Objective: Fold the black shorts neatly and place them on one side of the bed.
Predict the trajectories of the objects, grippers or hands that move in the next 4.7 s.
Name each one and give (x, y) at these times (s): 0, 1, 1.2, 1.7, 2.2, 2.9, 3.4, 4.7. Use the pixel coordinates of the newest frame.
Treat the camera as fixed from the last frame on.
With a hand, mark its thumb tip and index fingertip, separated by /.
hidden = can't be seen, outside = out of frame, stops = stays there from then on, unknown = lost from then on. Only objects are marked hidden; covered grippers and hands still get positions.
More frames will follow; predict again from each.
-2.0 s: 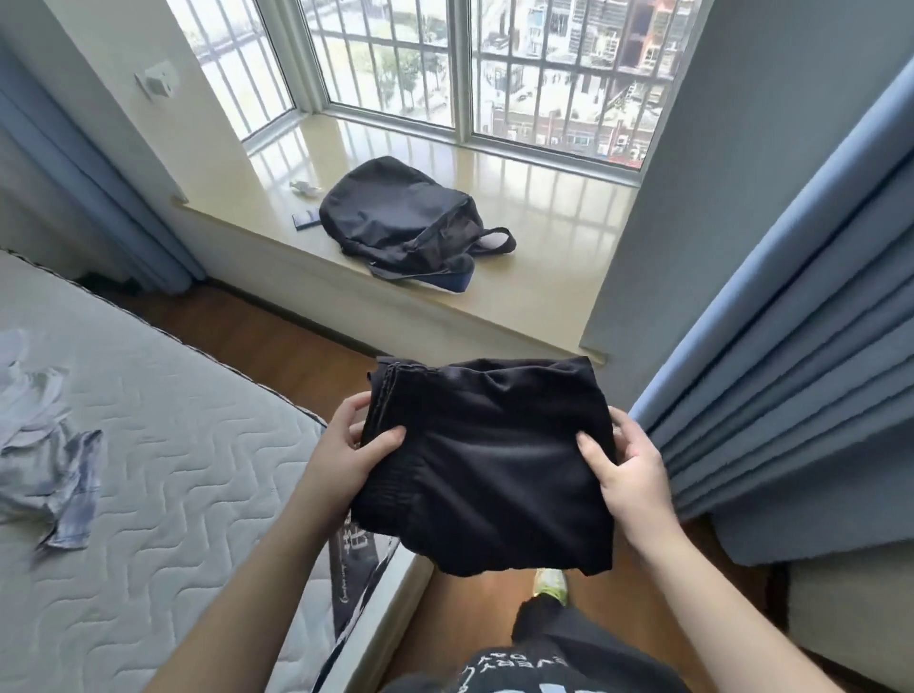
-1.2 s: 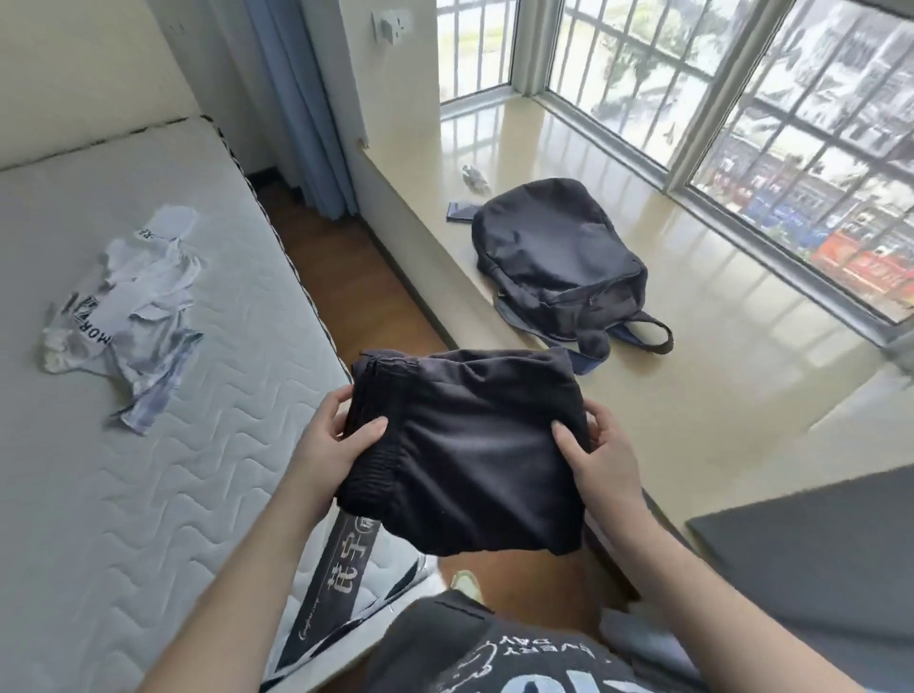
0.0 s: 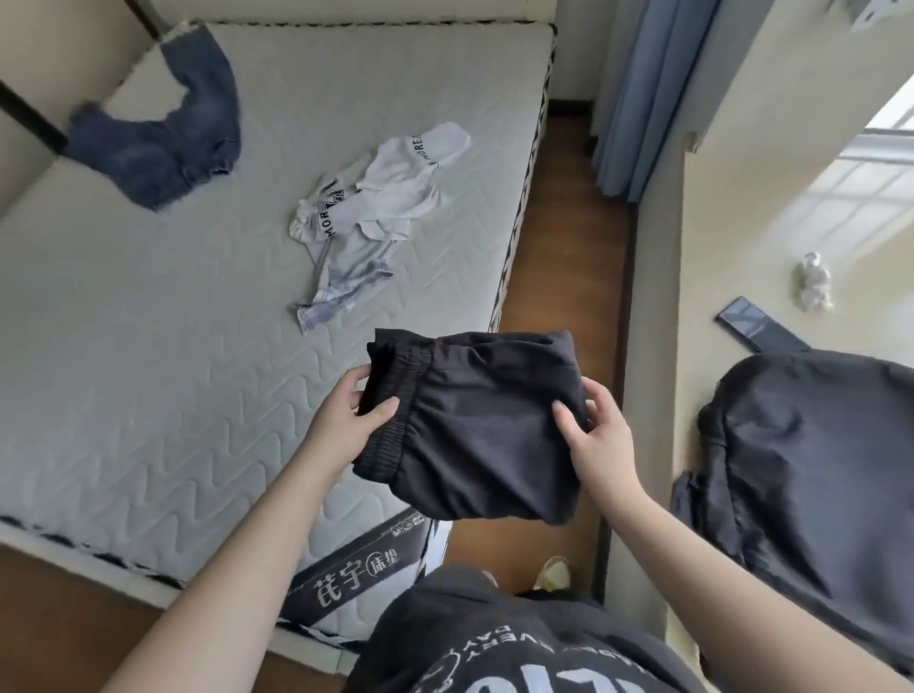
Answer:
black shorts: (474, 426) (399, 346) (407, 362) (409, 374) (403, 377) (396, 381) (391, 379) (412, 380)
left hand: (397, 399)/(382, 366) (342, 320)/(332, 299) (355, 332)/(347, 318) (363, 361)/(349, 364) (354, 372)/(334, 358) (359, 327)/(355, 324) (363, 342)/(354, 327) (382, 362)/(382, 340)
right hand: (555, 404)/(565, 380) (439, 315)/(444, 305) (443, 335)/(448, 326) (429, 380)/(447, 374) (428, 383)/(444, 383) (438, 342)/(449, 344) (429, 342)/(432, 336) (409, 370)/(413, 347)

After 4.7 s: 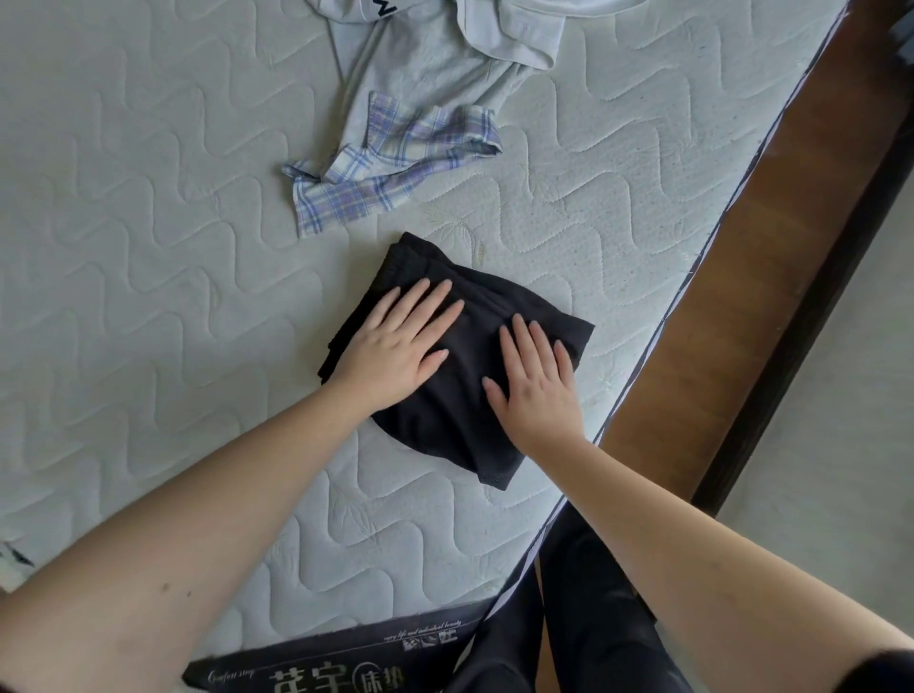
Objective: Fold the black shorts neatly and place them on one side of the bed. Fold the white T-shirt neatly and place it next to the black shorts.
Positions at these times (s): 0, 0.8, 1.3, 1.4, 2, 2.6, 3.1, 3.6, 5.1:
left hand: (442, 348)/(452, 301) (372, 454)/(360, 369) unknown
right hand: (489, 378)/(508, 328) (640, 513)/(653, 386) unknown

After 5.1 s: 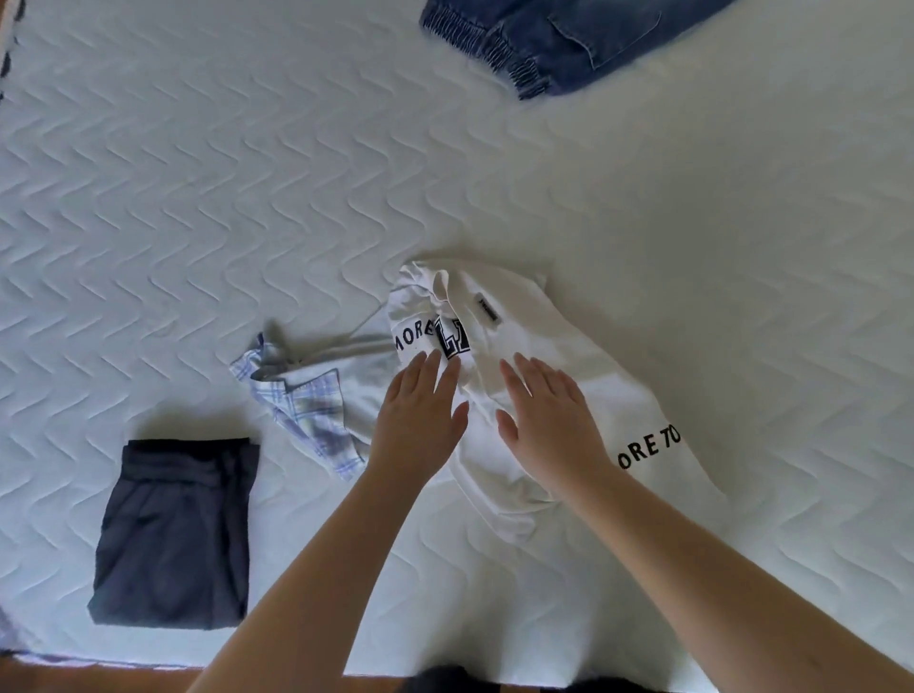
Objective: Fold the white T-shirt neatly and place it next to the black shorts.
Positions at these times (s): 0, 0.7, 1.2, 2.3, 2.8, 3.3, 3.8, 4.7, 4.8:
white T-shirt with black lettering: (531, 393) (526, 392) (517, 438) outside outside outside hidden outside hidden
left hand: (461, 405)/(449, 360) (492, 386)/(483, 373) (485, 486)/(501, 464) unknown
right hand: (501, 406)/(507, 356) (520, 414)/(501, 377) (467, 471)/(441, 412) (822, 682)/outside unknown

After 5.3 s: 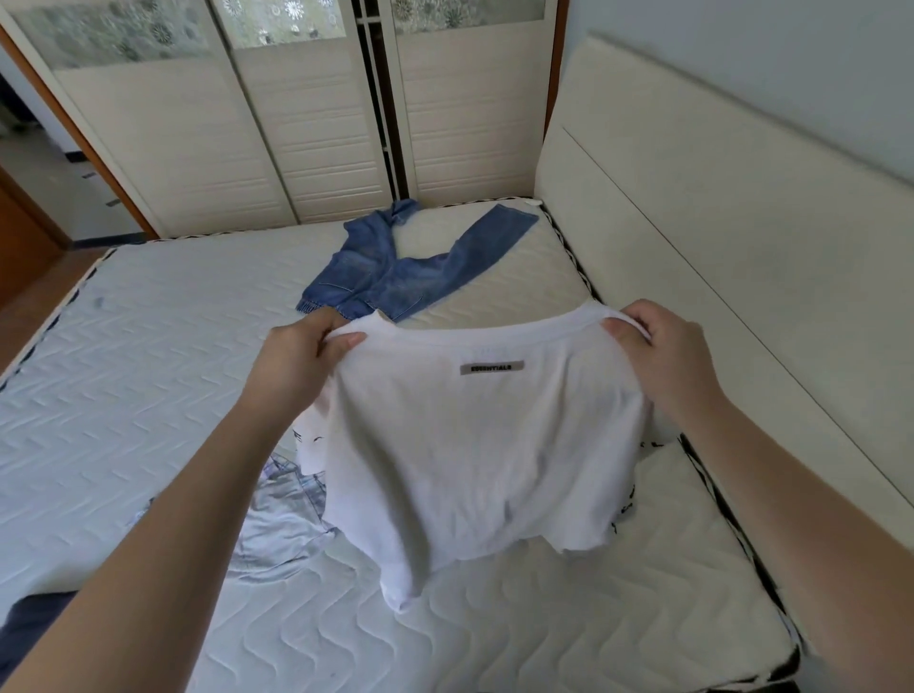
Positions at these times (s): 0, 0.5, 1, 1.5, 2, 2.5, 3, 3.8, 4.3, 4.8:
white T-shirt with black lettering: (478, 443) (443, 431) (474, 438) (527, 474) (479, 461) (469, 408) (470, 424) (473, 449) stops
left hand: (355, 331)/(344, 335) (323, 319)/(322, 344) (343, 305)/(333, 338) (380, 333)/(368, 360) (393, 361)/(390, 366) (399, 323)/(398, 328) (433, 370)/(424, 349) (482, 538)/(476, 517) (434, 575)/(436, 559) (391, 591)/(392, 553)
right hand: (608, 320)/(621, 340) (586, 337)/(589, 334) (642, 333)/(650, 338) (648, 335)/(654, 352) (557, 351)/(554, 355) (525, 317)/(521, 320) (491, 353)/(496, 339) (511, 526)/(511, 506) (559, 561)/(545, 535) (602, 549)/(599, 531)

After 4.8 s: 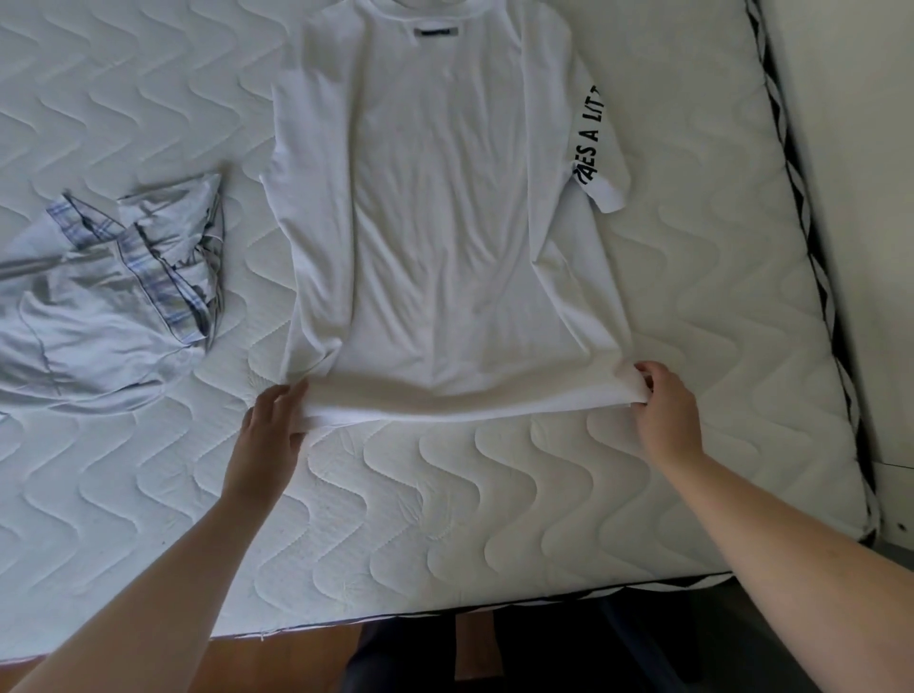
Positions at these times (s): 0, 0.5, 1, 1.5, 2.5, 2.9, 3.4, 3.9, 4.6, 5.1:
white T-shirt with black lettering: (450, 221) (448, 222) (442, 228) (447, 220) outside outside outside outside (463, 136) (472, 209)
left hand: (304, 434)/(303, 384) (261, 436)/(269, 400) (255, 441)/(265, 414) (208, 417)/(220, 382) unknown
right hand: (638, 398)/(638, 370) (651, 397)/(631, 374) (662, 404)/(644, 381) (705, 395)/(683, 369) unknown

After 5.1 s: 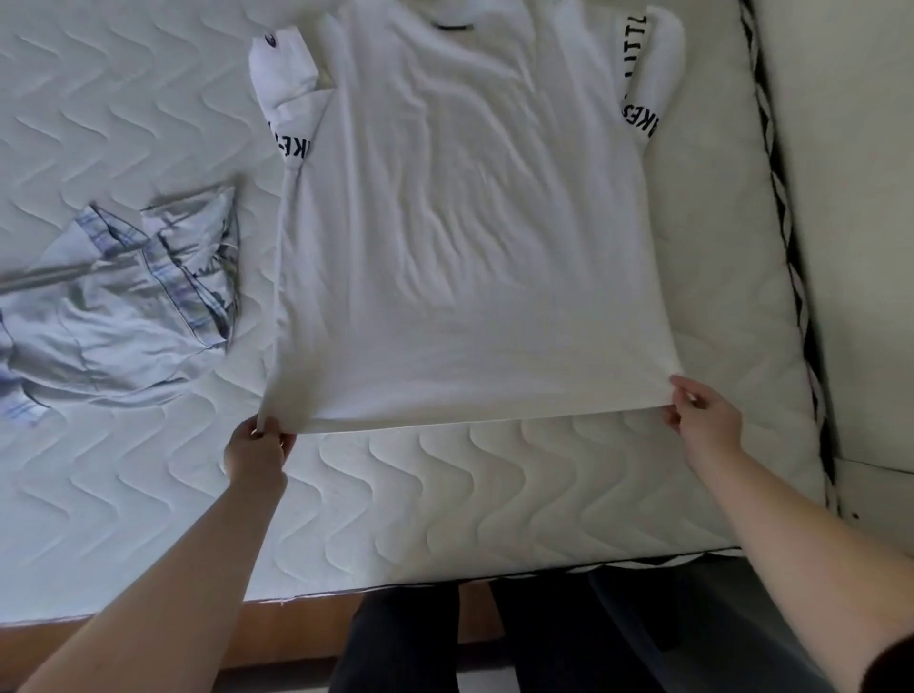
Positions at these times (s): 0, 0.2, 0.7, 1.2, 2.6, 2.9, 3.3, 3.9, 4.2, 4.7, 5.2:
white T-shirt with black lettering: (468, 221) (470, 250) (473, 281) (469, 281) (446, 247) (440, 233) (425, 223) (419, 224) (423, 225) (451, 242) (435, 210)
left hand: (275, 421)/(273, 414) (279, 456)/(278, 449) (292, 495)/(295, 490) (289, 466)/(270, 455) (290, 166)/(273, 132) (278, 179)/(272, 187) (221, 243)/(210, 225) (183, 192)/(185, 194) (206, 226)/(173, 215) (208, 211)/(205, 230) (305, 120)/(286, 117)
right hand: (676, 394)/(674, 377) (677, 426)/(688, 421) (674, 460)/(684, 464) (635, 411)/(650, 410) (319, 187)/(336, 153) (309, 171)/(316, 158) (274, 175)/(276, 156) (289, 192)/(287, 158) (309, 191)/(303, 157) (342, 240)/(327, 215) (353, 150)/(340, 138)

